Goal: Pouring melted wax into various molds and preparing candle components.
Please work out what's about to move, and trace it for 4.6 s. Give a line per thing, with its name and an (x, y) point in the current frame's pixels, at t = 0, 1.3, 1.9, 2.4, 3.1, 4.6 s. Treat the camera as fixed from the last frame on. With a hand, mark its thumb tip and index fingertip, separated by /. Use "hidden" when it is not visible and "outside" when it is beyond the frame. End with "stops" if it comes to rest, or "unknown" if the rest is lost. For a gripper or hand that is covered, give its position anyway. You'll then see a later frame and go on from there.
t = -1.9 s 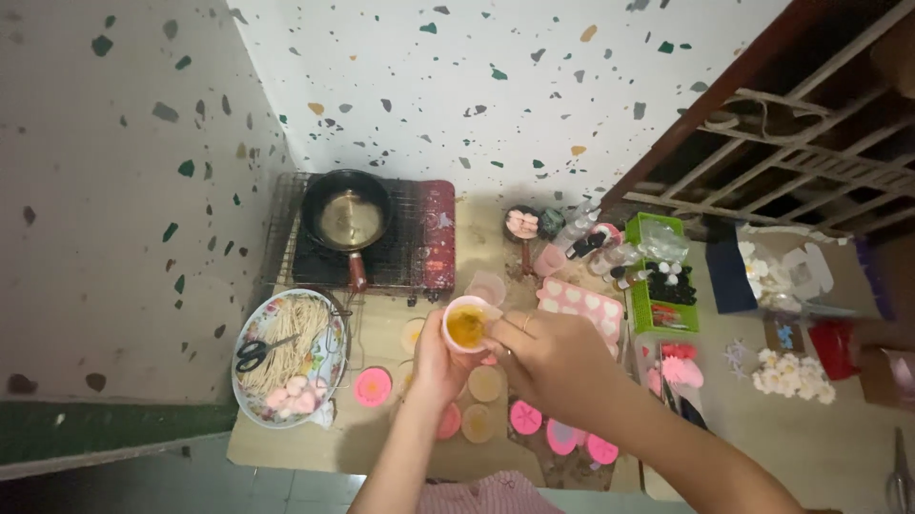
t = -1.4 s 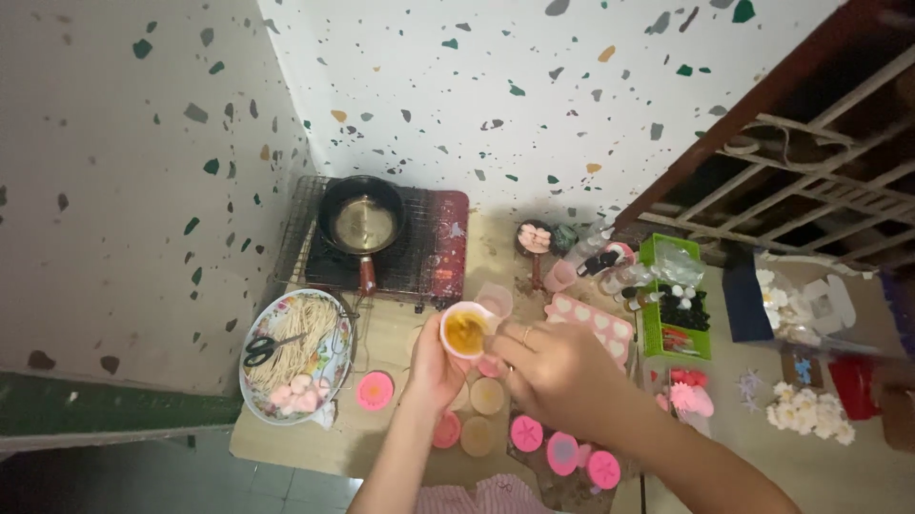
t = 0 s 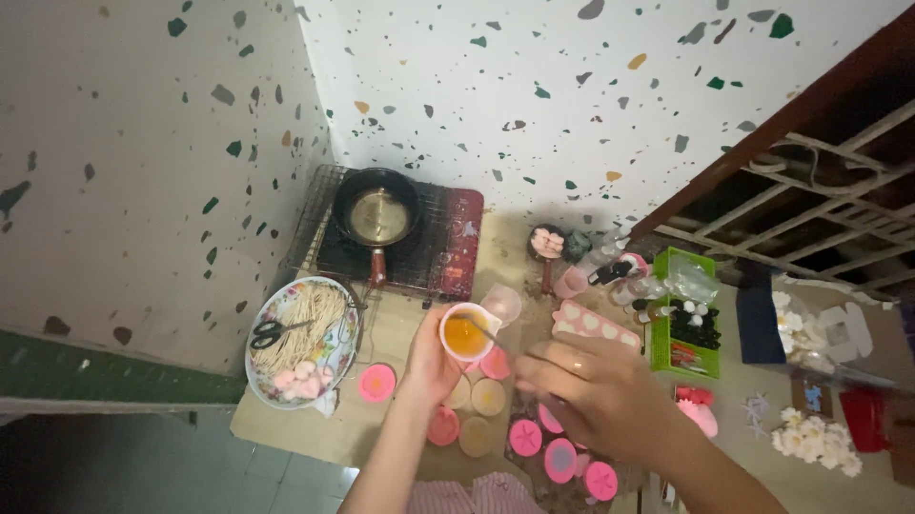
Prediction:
small pink pouring cup of yellow wax: (466, 331) (475, 324) (483, 335) (487, 340) (480, 330) (484, 325)
long metal spoon: (496, 344) (517, 326) (495, 327) (501, 337) (497, 332) (500, 326)
left hand: (446, 307)/(472, 308) (451, 302)/(474, 299) (461, 312)/(493, 315) (465, 315)/(494, 318) (457, 309)/(484, 309) (459, 313)/(493, 311)
right hand: (536, 396)/(519, 365) (548, 333)/(541, 332) (514, 360)/(505, 339) (540, 373)/(511, 354) (518, 361)/(509, 345) (524, 359)/(506, 345)

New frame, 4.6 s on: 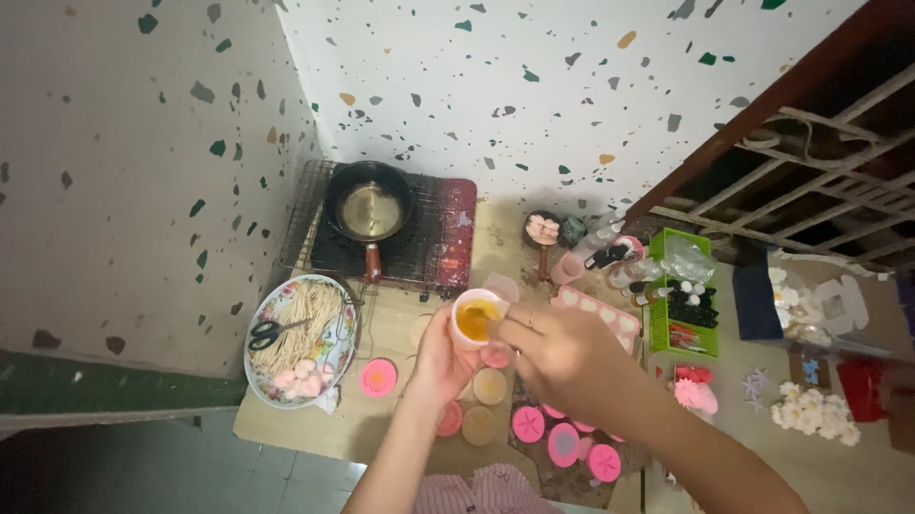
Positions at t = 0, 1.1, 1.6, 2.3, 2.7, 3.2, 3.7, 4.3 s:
small pink pouring cup of yellow wax: (479, 317) (482, 348) (481, 347) (483, 327) (482, 326) (480, 335) (475, 343) (473, 350)
long metal spoon: (493, 320) (520, 346) (530, 346) (506, 349) (506, 331) (503, 328) (511, 354) (544, 370)
left hand: (453, 306)/(487, 303) (460, 307)/(482, 314) (458, 308)/(484, 313) (459, 309)/(490, 311) (457, 308)/(484, 307) (457, 309)/(487, 313) (448, 299)/(476, 306) (443, 303)/(471, 312)
right hand: (519, 352)/(500, 339) (538, 352)/(536, 356) (579, 370)/(567, 366) (513, 373)/(512, 363) (519, 353)/(513, 339) (527, 355)/(515, 338) (547, 416)/(530, 384) (612, 384)/(594, 375)

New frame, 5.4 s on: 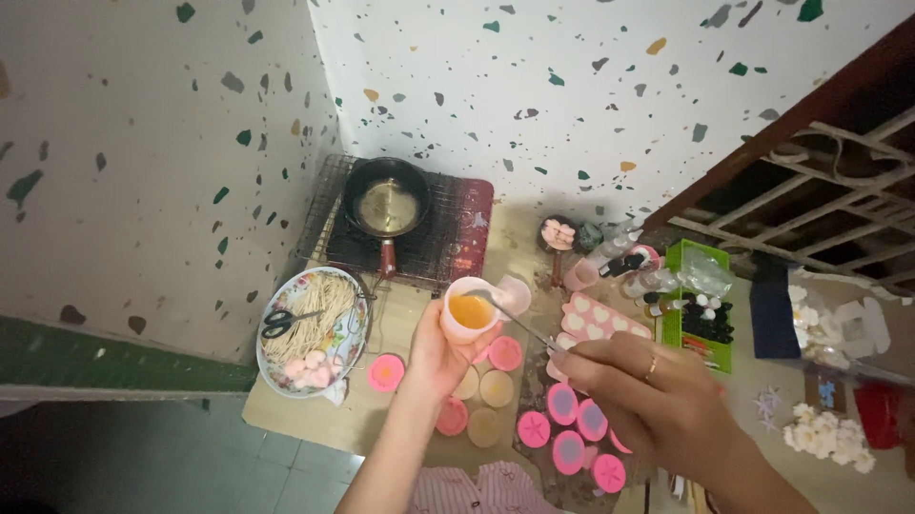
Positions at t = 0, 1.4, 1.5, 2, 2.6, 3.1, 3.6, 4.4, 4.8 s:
small pink pouring cup of yellow wax: (469, 310) (438, 293) (436, 295) (441, 305) (444, 309) (442, 320) (441, 332) (454, 332) (454, 327)
long metal spoon: (526, 327) (478, 278) (469, 280) (443, 283) (421, 306) (437, 338) (408, 317) (429, 332) (430, 326)
left hand: (446, 298)/(474, 290) (396, 276)/(421, 271) (395, 277)/(421, 273) (407, 284)/(435, 282) (417, 291)/(447, 288) (419, 301)/(447, 299) (425, 307)/(457, 316) (436, 306)/(469, 314) (436, 300)/(470, 308)
right hand: (589, 390)/(562, 358) (523, 265)/(518, 271) (515, 269)/(515, 275) (488, 303)/(486, 292) (482, 355)/(455, 324) (483, 330)/(483, 337) (451, 343)/(447, 320) (458, 361)/(455, 341) (454, 348)/(461, 339)

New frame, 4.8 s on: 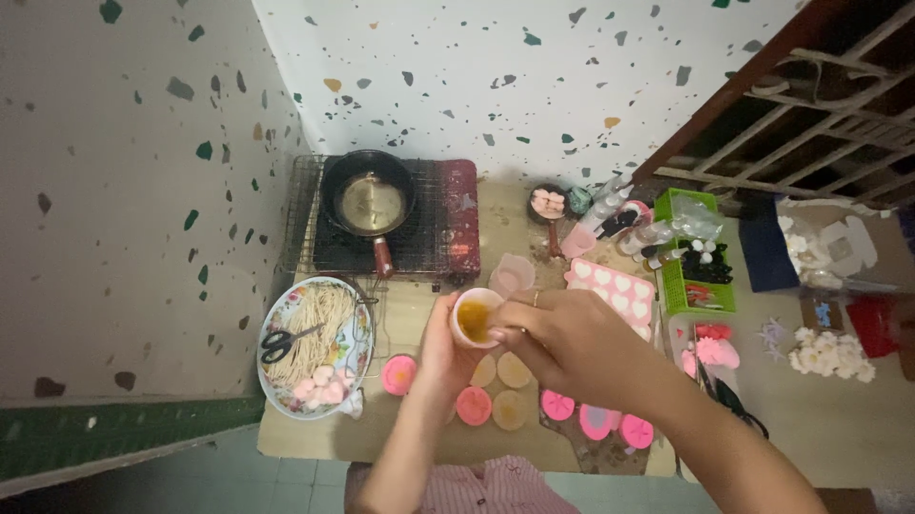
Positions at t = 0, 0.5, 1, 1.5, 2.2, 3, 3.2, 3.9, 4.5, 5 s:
small pink pouring cup of yellow wax: (478, 318) (478, 312) (481, 307) (467, 300) (465, 294) (465, 305) (473, 313) (495, 303) (518, 290) (521, 279)
long metal spoon: (489, 326) (489, 326) (503, 322) (514, 314) (532, 325) (518, 278) (518, 265) (531, 229) stops
translucent measuring cup: (512, 274) (512, 274) (512, 274) (512, 274) (512, 274) (512, 274) (511, 255) (516, 228) stops
left hand: (454, 294)/(490, 296) (452, 294)/(484, 293) (452, 288)/(482, 289) (436, 281)/(465, 277) (435, 276)/(462, 272) (445, 287)/(466, 295) (447, 296)/(470, 299) (478, 291)/(500, 292) (496, 282)/(493, 286) (479, 285)/(480, 283)
right hand: (503, 342)/(507, 331) (504, 351)/(502, 338) (513, 361)/(498, 344) (567, 364)/(547, 331) (592, 391)/(577, 362) (509, 305)/(523, 282) (500, 276)/(509, 257) (505, 325)/(517, 281) (507, 300)/(515, 280) (571, 296)/(574, 277)

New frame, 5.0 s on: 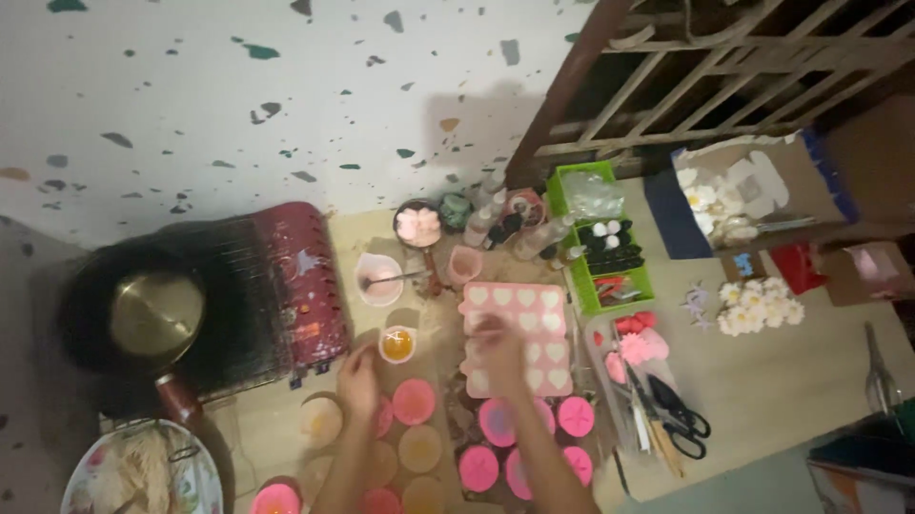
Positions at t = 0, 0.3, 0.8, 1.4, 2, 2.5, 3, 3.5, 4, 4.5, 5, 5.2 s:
amber bottle with white label: (563, 257) (572, 262) (584, 342) (593, 464) (481, 447) (451, 483) (394, 420) (423, 428) (438, 386) (447, 367) (450, 361) (450, 359)
left hand: (366, 353)/(369, 345) (347, 397)/(350, 386) (600, 383)/(576, 337) (623, 490)/(598, 440) (494, 476)/(490, 442) outside/(452, 467) (406, 456)/(375, 414) (417, 458)/(404, 416) (455, 419)/(440, 389) (462, 382)/(459, 360) (469, 374)/(465, 353) (471, 371)/(467, 351)
right hand: (475, 344)/(475, 319) (579, 264)/(605, 259) (622, 332)/(624, 316) (644, 473)/(642, 429) (514, 434)/(537, 422) (494, 503)/(492, 484) (467, 353)/(464, 341) (410, 454)/(404, 418) (446, 415)/(450, 389) (443, 370)/(455, 372) (443, 370)/(458, 369) (438, 364)/(459, 368)

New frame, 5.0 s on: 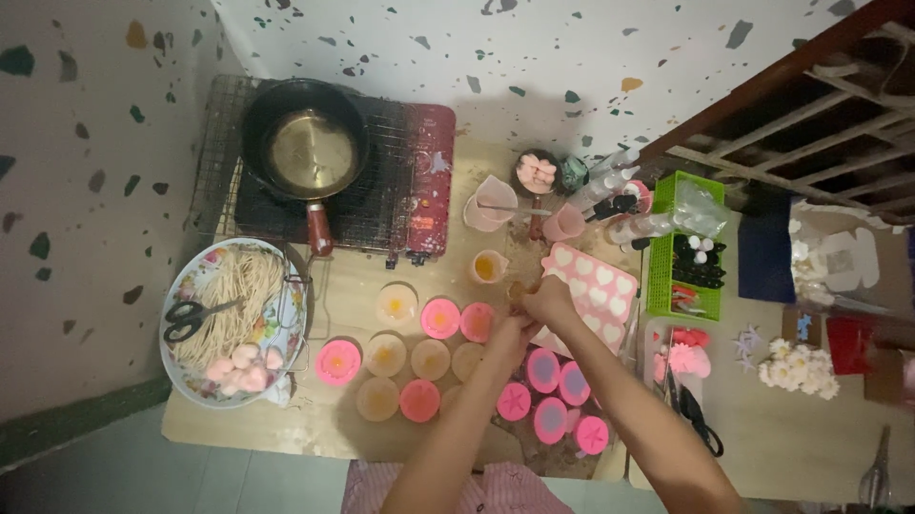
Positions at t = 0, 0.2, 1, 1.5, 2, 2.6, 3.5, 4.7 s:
amber bottle with white label: (518, 297) (517, 296) (517, 294) (516, 297) (517, 299) (468, 291) (471, 290) (623, 331)
left hand: (533, 314)/(532, 295) (534, 313)/(533, 294) (532, 312)/(531, 291) (530, 317)/(528, 295) (527, 321)/(520, 300) (464, 311)/(458, 284) (463, 315)/(462, 284) (611, 349)/(616, 313)
right hand: (515, 301)/(526, 306) (513, 294)/(528, 304) (511, 288)/(531, 303) (514, 294)/(531, 305) (516, 310)/(518, 306) (518, 291)/(526, 285) (527, 292)/(526, 275) (660, 328)/(668, 318)

